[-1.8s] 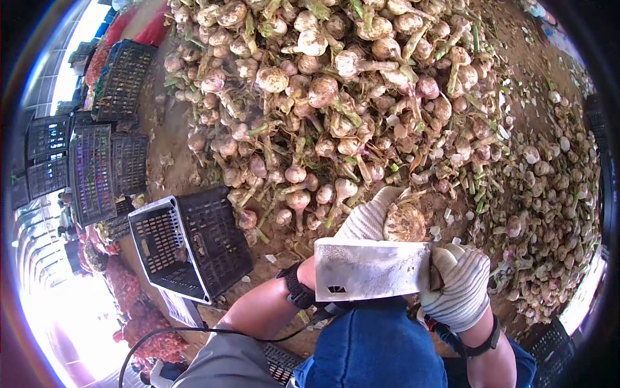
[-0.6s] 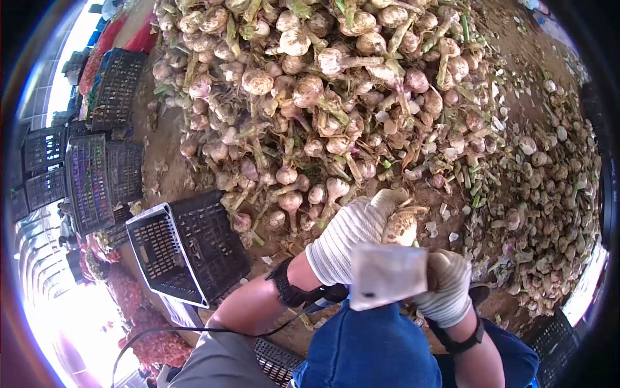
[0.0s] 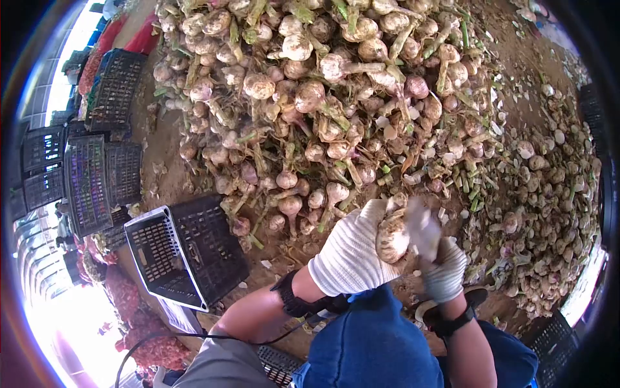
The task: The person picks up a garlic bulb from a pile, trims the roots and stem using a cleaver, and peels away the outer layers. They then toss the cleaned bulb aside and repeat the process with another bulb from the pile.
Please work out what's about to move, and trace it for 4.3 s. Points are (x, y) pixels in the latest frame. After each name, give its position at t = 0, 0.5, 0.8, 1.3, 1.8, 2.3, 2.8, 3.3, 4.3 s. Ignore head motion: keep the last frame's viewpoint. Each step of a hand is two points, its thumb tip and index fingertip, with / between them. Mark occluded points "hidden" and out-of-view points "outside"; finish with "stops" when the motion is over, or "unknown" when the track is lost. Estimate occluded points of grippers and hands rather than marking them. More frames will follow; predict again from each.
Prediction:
steel cleaver: (422, 229) (465, 211) (458, 168) (469, 177) (486, 194) (532, 225) (477, 206) (357, 284) (454, 229)
garlic bulb with green stem: (393, 239) (372, 196) (381, 205) (379, 212) (404, 223) hidden hidden hidden hidden
large garlic bulb: (310, 96) (310, 96) (310, 96) (310, 96) (310, 96) (307, 94) (352, 207) (385, 228) (392, 238)
left hand: (407, 258)/(401, 211) (388, 216)/(378, 171) (405, 239)/(389, 175) (404, 252)/(394, 182) (411, 247)/(412, 194) (330, 96)/(313, 108) (345, 203)/(350, 171) (372, 191)/(410, 206) (397, 287)/(404, 189)
right hand: (430, 252)/(433, 250) (422, 259)/(422, 255) (423, 237)/(422, 234) (425, 240)/(424, 237) (448, 238)/(439, 228) (504, 235)/(501, 235) (443, 253)/(446, 246) (415, 272)/(429, 281) (450, 249)/(452, 244)

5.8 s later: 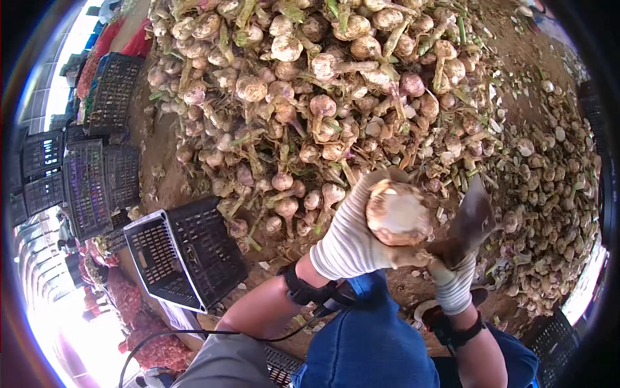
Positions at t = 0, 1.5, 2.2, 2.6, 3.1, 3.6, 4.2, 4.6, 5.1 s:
steel cleaver: (473, 218) (520, 206) (483, 165) (380, 254) (367, 273) (494, 192) (378, 282) (379, 277) (437, 205)
pinkish garlic bulb: (323, 106) (321, 107) (418, 225) (398, 209) (400, 220) (397, 246) (412, 223) (410, 219) (401, 230)
left hand: (412, 276)/(398, 170) (330, 114)/(313, 109) (419, 258)/(421, 193) (387, 201)/(427, 201) (402, 185)/(429, 203) (415, 270)/(417, 220) (410, 230)/(405, 188) (412, 224)/(410, 195) (421, 241)/(407, 200)
right hand: (435, 256)/(432, 251) (489, 226)/(490, 222) (441, 228)/(434, 206) (429, 251)/(437, 252) (415, 268)/(434, 264) (484, 218)/(485, 213) (418, 274)/(432, 269) (417, 266)/(431, 263) (445, 237)/(451, 229)

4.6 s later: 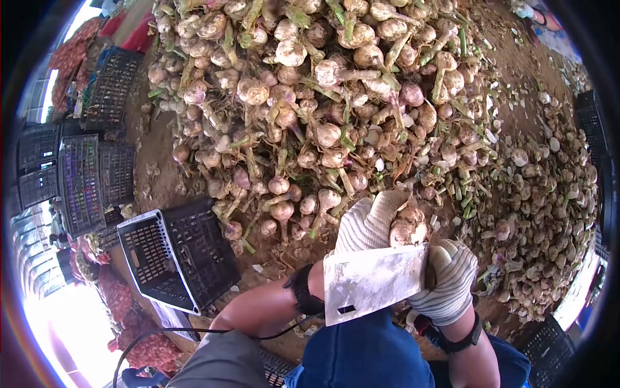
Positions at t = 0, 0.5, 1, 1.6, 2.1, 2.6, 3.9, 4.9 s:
steel cleaver: (376, 282) (432, 213) (428, 244) (374, 267) (379, 275) (389, 260) (441, 209) (478, 222)
pinkish garlic bulb: (408, 227) (400, 237) (401, 220) (404, 222) (410, 222) (409, 219) (383, 203) hidden
left hand: (410, 231)/(408, 204) (418, 247)/(406, 208) (419, 240)/(403, 194) (405, 238)/(407, 205) (399, 237)/(412, 215) (382, 221)/(406, 210) (407, 235)/(395, 180) (334, 152)/(336, 118)
right hand: (412, 272)/(426, 269) (439, 244)/(445, 236) (428, 260)/(434, 257) (416, 253)/(427, 251) (401, 282)/(426, 266) (420, 258)/(428, 251) (412, 244)/(413, 237) (451, 253)/(454, 247)

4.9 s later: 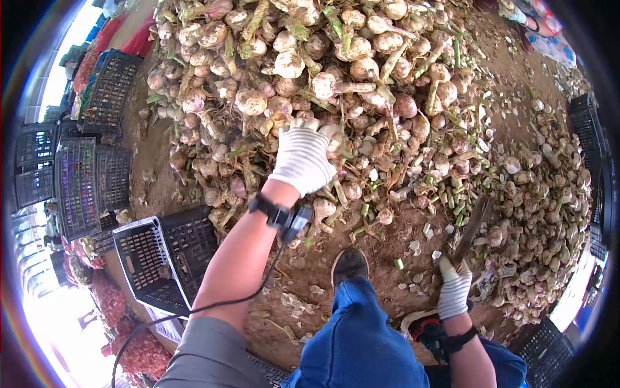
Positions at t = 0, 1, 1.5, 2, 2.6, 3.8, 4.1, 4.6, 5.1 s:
steel cleaver: (471, 229) (352, 291) (477, 208) (355, 304) (361, 299) (476, 198) (475, 197) (520, 227) (542, 245)
pale garlic bulb: (329, 139) (393, 241) (387, 253) (400, 240) (403, 237) (383, 214) (381, 220) (355, 227) hidden
left hand: (329, 163)/(332, 130) (401, 239)/(404, 220) (401, 279)/(397, 230) (406, 262)/(402, 217) (412, 233)/(411, 220) (403, 245)/(392, 191) (401, 254)/(391, 201) (378, 254)/(374, 209) (331, 193)/(322, 176)
right hand: (444, 260)/(447, 254) (409, 279)/(419, 280) (467, 237)/(468, 231) (405, 287)/(417, 278) (406, 291)/(420, 274) (417, 253)/(415, 247) (415, 255)/(415, 251) (408, 285)/(409, 277) (517, 232)/(512, 232)

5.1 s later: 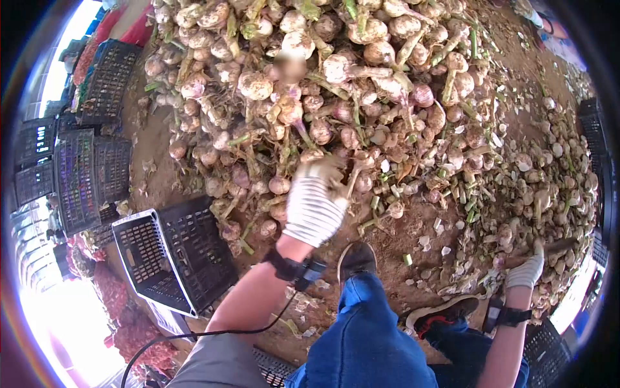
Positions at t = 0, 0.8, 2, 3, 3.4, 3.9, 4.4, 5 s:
steel cleaver: (552, 248) (465, 228) (407, 231) (483, 201) (490, 195) (483, 210) (511, 221) (478, 228)
small garlic bulb with green stem: (312, 158) (390, 224) (404, 266) (397, 218) (396, 223) (405, 227) hidden hidden
garlic bulb with purple stem: (290, 111) (290, 111) (290, 111) (290, 111) (290, 111) (290, 111) (289, 110) (361, 171)
left hand: (341, 185)/(333, 167) (409, 254)/(400, 195) (426, 262)/(428, 233) (416, 243)/(407, 197) (416, 248)/(410, 206) (420, 250)/(417, 209) (311, 138)/(286, 135) (371, 195)/(361, 153)
right hand: (529, 233)/(524, 232) (436, 260)/(436, 255) (440, 255)/(452, 255) (424, 255)/(423, 252) (422, 255)/(424, 246) (441, 251)/(435, 247) (485, 241)/(487, 240) (447, 260)/(447, 254)

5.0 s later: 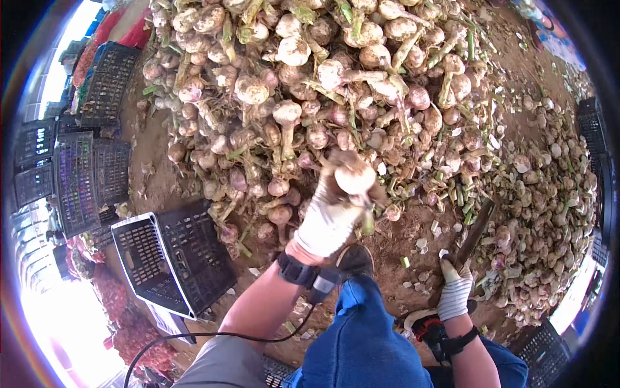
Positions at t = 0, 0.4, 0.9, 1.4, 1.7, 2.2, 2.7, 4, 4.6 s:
steel cleaver: (475, 231) (459, 234) (361, 291) (422, 243) (450, 260) (367, 314) (365, 310) (485, 200) (475, 210)
garlic bulb with purple stem: (355, 177) (394, 243) (403, 246) (398, 260) (414, 251) (426, 253) (422, 247) (409, 223) (407, 247)
left hand: (366, 200)/(356, 157) (415, 277)/(409, 211) (404, 258)/(406, 214) (411, 283)/(419, 242) (411, 276)/(419, 232) (422, 270)/(423, 241) (415, 279)/(423, 228) (405, 254)/(400, 199) (405, 262)/(419, 221)
right hand: (444, 263)/(444, 257) (425, 271)/(428, 262) (410, 282)/(424, 284) (438, 258)/(442, 254) (443, 265)/(445, 261) (417, 304)/(431, 283) (414, 304)/(428, 277) (419, 253)/(421, 251) (444, 254)/(432, 246)

